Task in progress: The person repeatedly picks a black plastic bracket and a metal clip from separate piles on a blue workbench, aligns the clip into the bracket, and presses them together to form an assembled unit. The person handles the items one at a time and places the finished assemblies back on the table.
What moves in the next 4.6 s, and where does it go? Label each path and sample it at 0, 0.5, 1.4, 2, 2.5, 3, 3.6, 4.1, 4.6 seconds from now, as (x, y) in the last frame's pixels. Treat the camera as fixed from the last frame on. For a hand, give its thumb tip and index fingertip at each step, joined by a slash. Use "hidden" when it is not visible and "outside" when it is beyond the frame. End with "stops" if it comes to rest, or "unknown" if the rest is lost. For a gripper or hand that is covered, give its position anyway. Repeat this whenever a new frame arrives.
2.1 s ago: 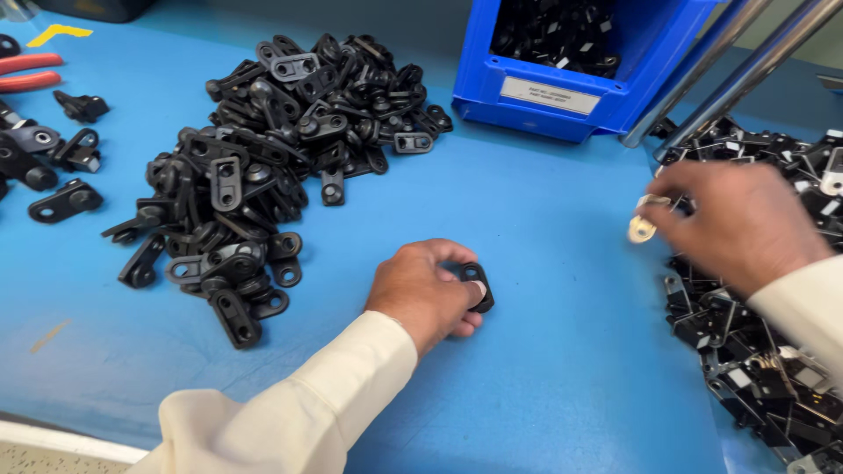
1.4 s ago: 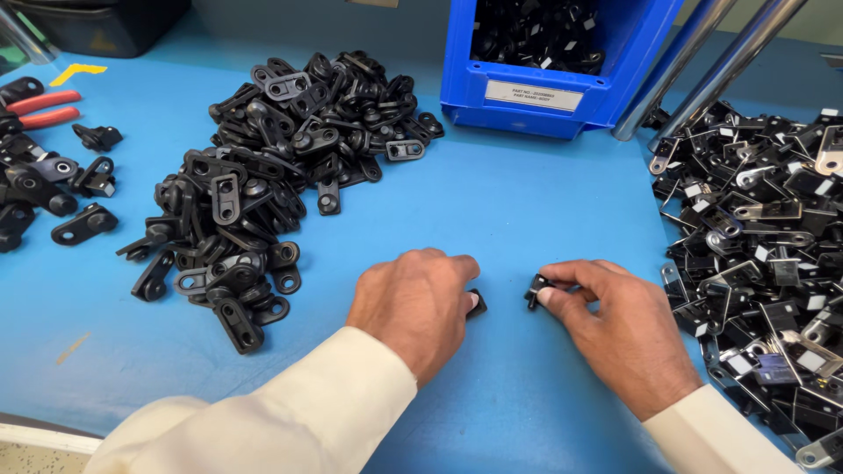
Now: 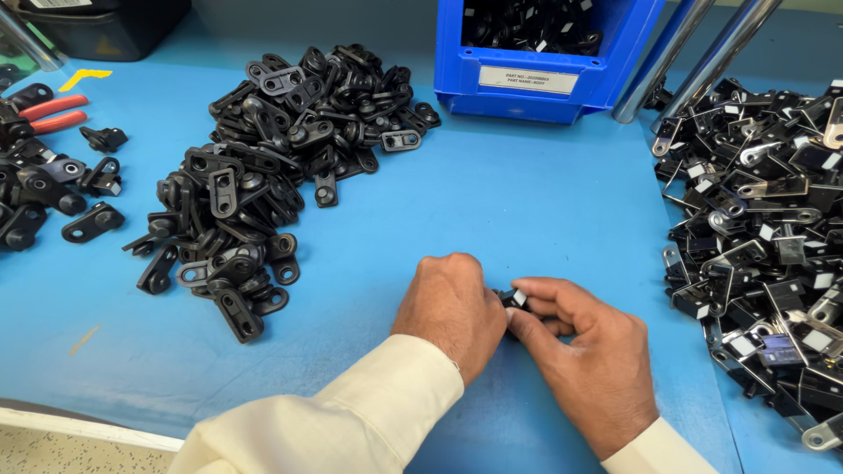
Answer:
black plastic bracket: (501, 303) (501, 298) (502, 290) (489, 283) (498, 300) (486, 302) (494, 291) (501, 287) (499, 298)
metal clip with black and white block: (516, 300) (514, 293) (514, 287) (502, 280) (496, 293) (486, 296) (492, 285) (496, 286) (496, 301)
left hand: (490, 296)/(476, 317) (491, 314)/(486, 308) (508, 300)/(481, 279) (497, 305)/(491, 267) (504, 308)/(493, 270) (491, 307)/(483, 277) (495, 298)/(477, 267) (507, 297)/(470, 277) (516, 312)/(505, 292)
right hand: (513, 316)/(522, 282) (512, 306)/(521, 267) (524, 280)/(519, 284) (497, 277)/(503, 269) (509, 288)/(510, 304) (511, 298)/(522, 309) (519, 304)/(507, 315) (535, 285)/(521, 300) (534, 293)/(525, 300)

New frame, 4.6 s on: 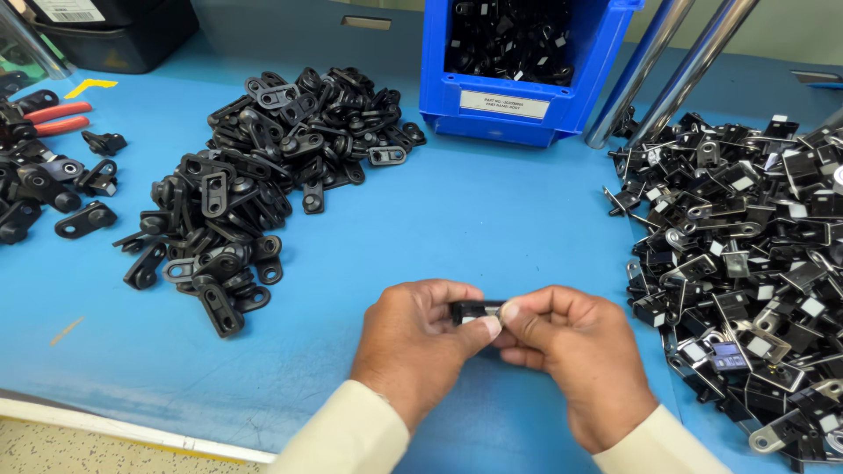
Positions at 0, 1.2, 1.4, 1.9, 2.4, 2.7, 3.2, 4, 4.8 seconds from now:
black plastic bracket: (478, 311) (495, 299) (487, 302) (481, 343) hidden hidden hidden hidden hidden
metal clip with black and white block: (476, 313) (496, 293) (489, 293) (478, 336) hidden hidden hidden hidden hidden
black plastic bracket: (312, 196) (312, 196) (312, 196) (312, 196) (312, 196) (360, 232) (447, 297) (443, 308) (462, 311)
metal clip with black and white block: (622, 201) (622, 201) (622, 201) (622, 201) (622, 201) (622, 201) (604, 218) (543, 229) (480, 298)
left hand: (493, 323)/(484, 304) (500, 348)/(459, 272) (494, 330)/(465, 279) (467, 353)/(463, 317) (327, 198)/(330, 182) (360, 215)/(358, 211) (458, 286)/(461, 297) (449, 308)/(446, 298) (452, 303)/(452, 304)
right hand: (513, 307)/(504, 314) (527, 291)/(516, 295) (521, 298)/(507, 307) (487, 314)/(483, 323) (502, 301)/(495, 292) (563, 286)/(553, 274) (612, 235)/(604, 217) (548, 245)/(552, 209) (484, 314)/(496, 282)

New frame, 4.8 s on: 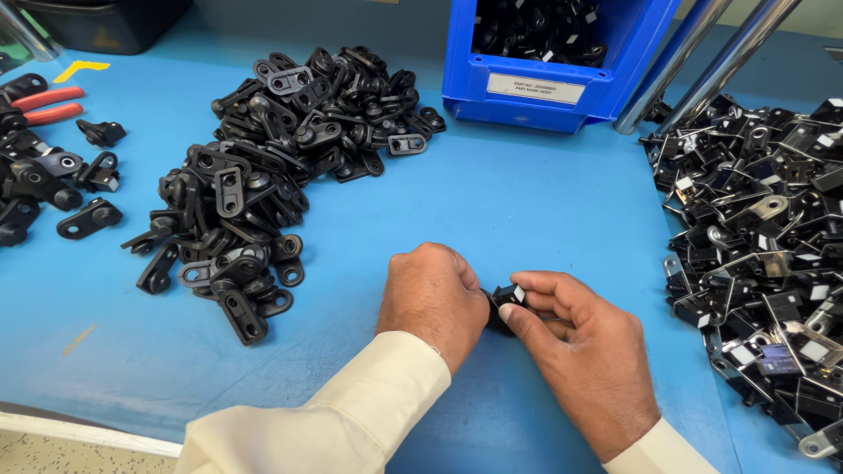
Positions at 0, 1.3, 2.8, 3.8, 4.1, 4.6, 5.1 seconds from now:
black plastic bracket: (495, 313) (502, 296) (519, 310) (497, 310) (502, 308) (509, 300) (511, 319)
metal clip with black and white block: (511, 298) (511, 287) (516, 301) (497, 301) (500, 299) (500, 292) (514, 319)
left hand: (471, 296)/(470, 297) (490, 305)/(489, 276) (509, 309)/(498, 279) (490, 308)/(484, 279) (492, 307)/(480, 279) (497, 296)/(471, 271) (519, 306)/(504, 295)
right hand: (505, 308)/(515, 273) (506, 294)/(505, 281) (524, 289)/(524, 300) (510, 306)/(508, 317) (514, 305)/(500, 319) (513, 307)/(504, 312) (528, 296)/(519, 310)

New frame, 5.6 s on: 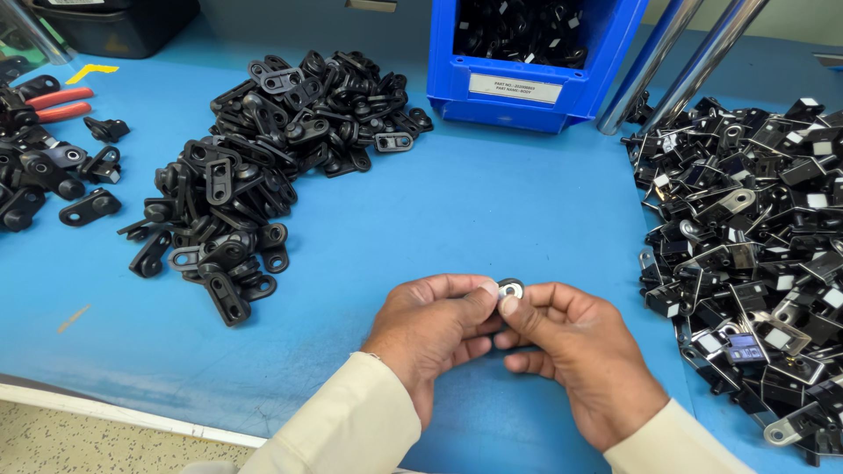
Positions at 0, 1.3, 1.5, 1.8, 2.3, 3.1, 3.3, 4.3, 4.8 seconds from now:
black plastic bracket: (507, 294) (495, 293) (475, 287) (493, 288) (505, 293) hidden hidden hidden hidden
metal clip with black and white block: (508, 292) (496, 289) (479, 283) (494, 282) (505, 292) hidden hidden hidden hidden
black plastic bracket: (219, 182) (219, 182) (219, 182) (219, 182) (219, 182) (219, 182) (227, 180) (457, 296) (460, 322)
metal clip with black and white block: hidden hidden hidden hidden hidden hidden hidden (656, 148) (602, 181)
left hand: (489, 282)/(490, 291) (492, 290)/(486, 295) (493, 285)/(473, 291) (491, 270)/(485, 289) (497, 303)/(485, 280) (248, 192)/(232, 162) (234, 208)/(223, 169) (460, 290)/(444, 275) (468, 307)/(457, 297)
right hand: (512, 301)/(505, 310) (511, 299)/(504, 309) (505, 311)/(503, 311) (525, 286)/(507, 287) (534, 293)/(521, 298) (521, 224)/(513, 215) (500, 309)/(487, 300) (642, 177)/(657, 133) (644, 185)/(633, 148)

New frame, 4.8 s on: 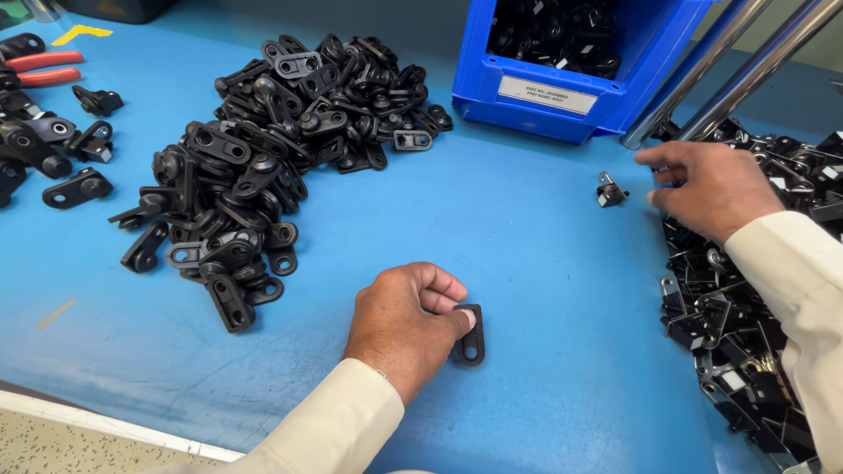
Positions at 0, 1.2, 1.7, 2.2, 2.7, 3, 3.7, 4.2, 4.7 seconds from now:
black plastic bracket: (469, 334) (486, 327) (480, 320) (480, 314) (479, 308) (480, 323) (477, 302) (479, 298) (484, 295)
metal clip with black and white block: (610, 191) (504, 309) (496, 318) (495, 310) (486, 306) (484, 316) (478, 301) (479, 295) (486, 293)
left hand: (473, 315)/(462, 303) (468, 308)/(461, 319) (459, 312)/(459, 317) (467, 321)/(464, 315) (480, 318)/(468, 291) (474, 316)/(451, 295) (466, 311)/(441, 280) (469, 309)/(461, 282) (479, 299)/(479, 267)
right hand: (652, 198)/(645, 160) (494, 324)/(504, 296) (490, 332)/(496, 300) (492, 325)/(494, 302) (492, 297)/(485, 301) (483, 299)/(483, 299) (474, 300)/(476, 288) (481, 287)/(478, 289) (519, 285)/(509, 304)

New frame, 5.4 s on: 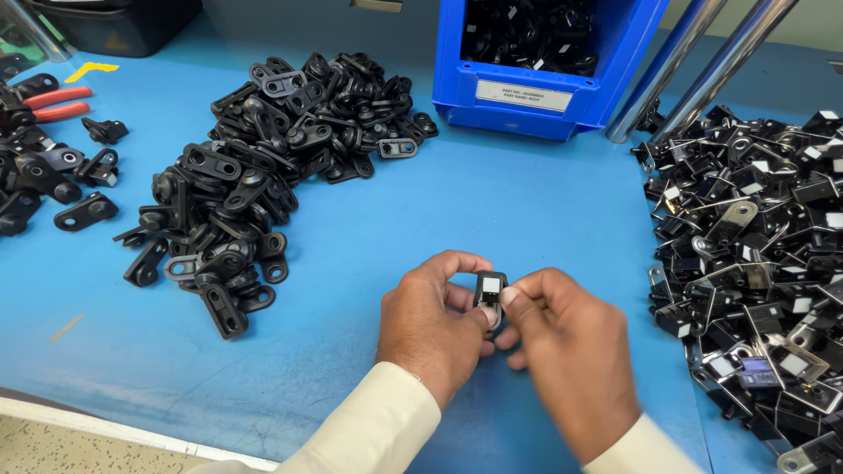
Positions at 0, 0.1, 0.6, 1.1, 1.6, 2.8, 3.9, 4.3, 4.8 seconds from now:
black plastic bracket: (490, 304) (481, 302) (484, 291) (479, 285) (495, 297) (506, 294) (507, 297) (487, 322) hidden
metal clip with black and white block: (490, 298) (481, 295) (483, 284) (473, 285) (503, 299) (506, 292) (512, 288) (487, 312) hidden
left hand: (491, 309)/(490, 275) (485, 304)/(482, 271) (493, 295)/(478, 266) (490, 285)/(457, 275) (499, 287)/(492, 290) (499, 289)/(490, 292) (509, 322)/(486, 267) (485, 337)/(478, 315) (273, 200)/(250, 172)
right hand: (509, 303)/(503, 311) (508, 304)/(499, 294) (506, 305)/(496, 316) (507, 309)/(498, 300) (525, 301)/(515, 316) (518, 301)/(502, 318) (538, 298)/(519, 298) (513, 302)/(503, 310) (511, 262)/(505, 253)

